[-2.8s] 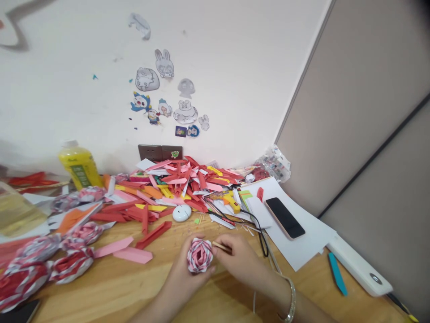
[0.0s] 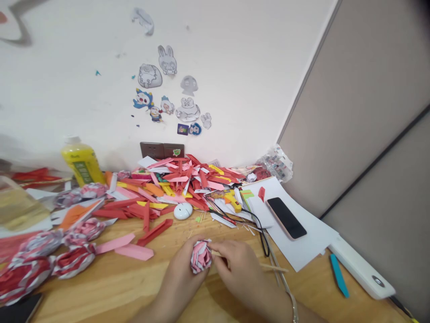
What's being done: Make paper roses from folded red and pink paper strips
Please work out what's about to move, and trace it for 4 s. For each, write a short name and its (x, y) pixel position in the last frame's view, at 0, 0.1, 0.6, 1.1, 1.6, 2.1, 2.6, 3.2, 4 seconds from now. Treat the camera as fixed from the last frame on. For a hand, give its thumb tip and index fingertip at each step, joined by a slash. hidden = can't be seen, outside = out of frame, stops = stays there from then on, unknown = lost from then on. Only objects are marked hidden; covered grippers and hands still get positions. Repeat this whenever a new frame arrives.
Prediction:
pink and white paper rose: (201, 257) (201, 257) (201, 255) (204, 251) (205, 252) (204, 254) (205, 252) (205, 247) (207, 245)
thin wooden stick: (251, 263) (252, 263) (255, 261) (252, 253) (252, 251) (252, 251) (251, 251) (247, 249) (249, 247)
left hand: (205, 258)/(206, 242) (206, 258)/(206, 241) (210, 256)/(205, 239) (209, 258)/(208, 236) (206, 260)/(211, 236) (206, 260)/(210, 237) (206, 261)/(210, 236) (210, 255)/(207, 232) (201, 240)/(206, 230)
right hand: (215, 255)/(204, 255) (215, 256)/(203, 257) (220, 247)/(208, 244) (220, 250)/(207, 245) (221, 250)/(209, 246) (218, 255)/(206, 250) (220, 254)/(208, 247) (221, 248)/(208, 240) (222, 250)/(209, 243)

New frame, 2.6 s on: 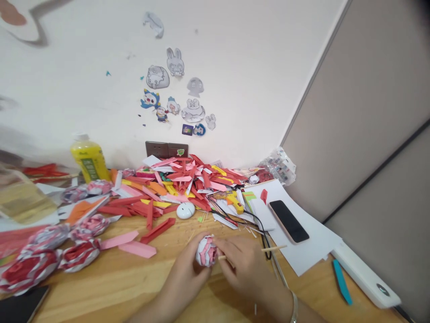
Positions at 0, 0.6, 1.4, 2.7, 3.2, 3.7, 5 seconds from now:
left hand: (208, 261)/(213, 236) (212, 255)/(210, 232) (204, 239)/(208, 230) (209, 241)/(210, 232) (210, 242)/(212, 234) (202, 235)/(208, 236) (195, 236)/(209, 252)
right hand: (223, 254)/(211, 246) (224, 248)/(211, 240) (225, 250)/(212, 243) (223, 255)/(210, 245) (223, 255)/(212, 246) (218, 265)/(207, 256) (207, 269)/(198, 259)

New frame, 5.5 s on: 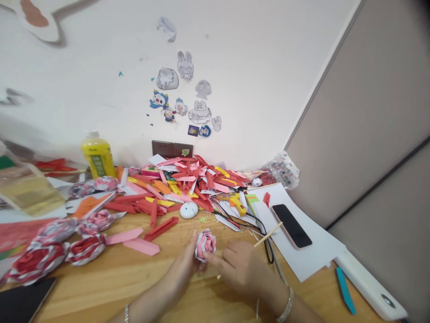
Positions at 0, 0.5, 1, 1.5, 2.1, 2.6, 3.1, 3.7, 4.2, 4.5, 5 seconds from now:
left hand: (200, 229)/(207, 252) (198, 228)/(204, 248) (198, 227)/(205, 248) (198, 228)/(204, 247) (199, 230)/(204, 247) (200, 231)/(206, 248) (202, 231)/(210, 245) (202, 235)/(216, 242) (201, 233)/(215, 242) (201, 232)/(212, 242) (201, 232)/(211, 244)
right hand: (217, 263)/(204, 253) (219, 260)/(206, 249) (218, 262)/(204, 247) (219, 260)/(205, 246) (222, 260)/(209, 240) (224, 258)/(210, 241) (224, 261)/(208, 247) (222, 263)/(210, 247) (225, 262)/(210, 249) (219, 268)/(209, 253) (224, 262)/(211, 244)

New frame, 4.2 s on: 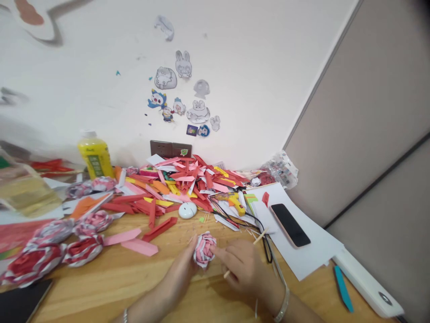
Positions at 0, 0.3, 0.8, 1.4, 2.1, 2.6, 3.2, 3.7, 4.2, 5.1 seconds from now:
pink and white paper rose: (204, 249) (204, 248) (203, 248) (207, 241) (212, 243) (208, 243) (209, 245) (206, 241) (196, 234) (163, 210)
thin wooden stick: (246, 253) (249, 251) (249, 249) (252, 245) (252, 246) (253, 246) (252, 244) (255, 244) (239, 253) (240, 256)
left hand: (199, 233)/(214, 242) (199, 232)/(211, 242) (199, 232)/(210, 244) (200, 232)/(206, 223) (216, 262)/(214, 233) (214, 258)/(207, 232) (214, 257)/(211, 231) (211, 251)/(207, 228) (202, 241)/(193, 222) unknown
right hand: (224, 262)/(209, 249) (218, 268)/(208, 253) (222, 262)/(210, 244) (211, 263)/(215, 226) (213, 261)/(215, 233) (213, 257)/(215, 230) (214, 258)/(215, 233) (211, 256)/(216, 228) (201, 271)/(197, 260) (161, 222)/(163, 199)

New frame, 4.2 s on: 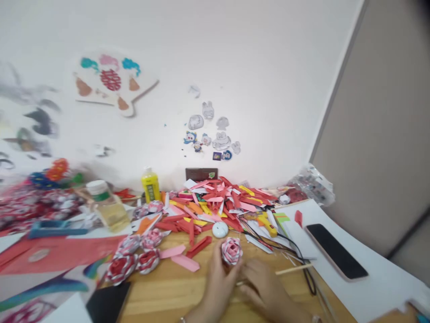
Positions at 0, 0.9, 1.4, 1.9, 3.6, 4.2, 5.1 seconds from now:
pink and white paper rose: (231, 251) (203, 227) (166, 243) (168, 239) stops
pink and white paper rose: (151, 239) (151, 239) (151, 239) (151, 239) hidden (153, 235) (203, 213)
right hand: (240, 289)/(235, 279) (203, 238)/(203, 218) (166, 257)/(168, 233) (247, 254)/(243, 242) (252, 258)/(245, 262) (248, 259)/(243, 264) (236, 246)/(232, 233)

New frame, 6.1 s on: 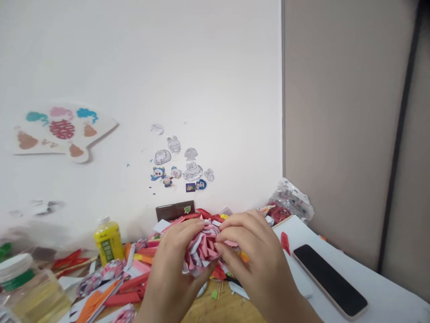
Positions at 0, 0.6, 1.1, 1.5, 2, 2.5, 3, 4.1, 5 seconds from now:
pink and white paper rose: (204, 246) (210, 251) (222, 248) (215, 251) (214, 249) (212, 249) stops
left hand: (207, 249)/(203, 226) (216, 251)/(216, 228) (224, 251)/(223, 230) (218, 250)/(220, 228) (217, 247)/(218, 227) (215, 247)/(215, 227) (209, 248)/(215, 225) (209, 247)/(214, 226) (206, 250)/(219, 230)
right hand: (220, 238)/(217, 245) (224, 238)/(218, 246) (226, 238)/(227, 245) (228, 234)/(228, 249) (228, 232)/(222, 250) (226, 234)/(218, 245) (228, 232)/(222, 249) (226, 236)/(216, 241) (226, 233)/(224, 244)

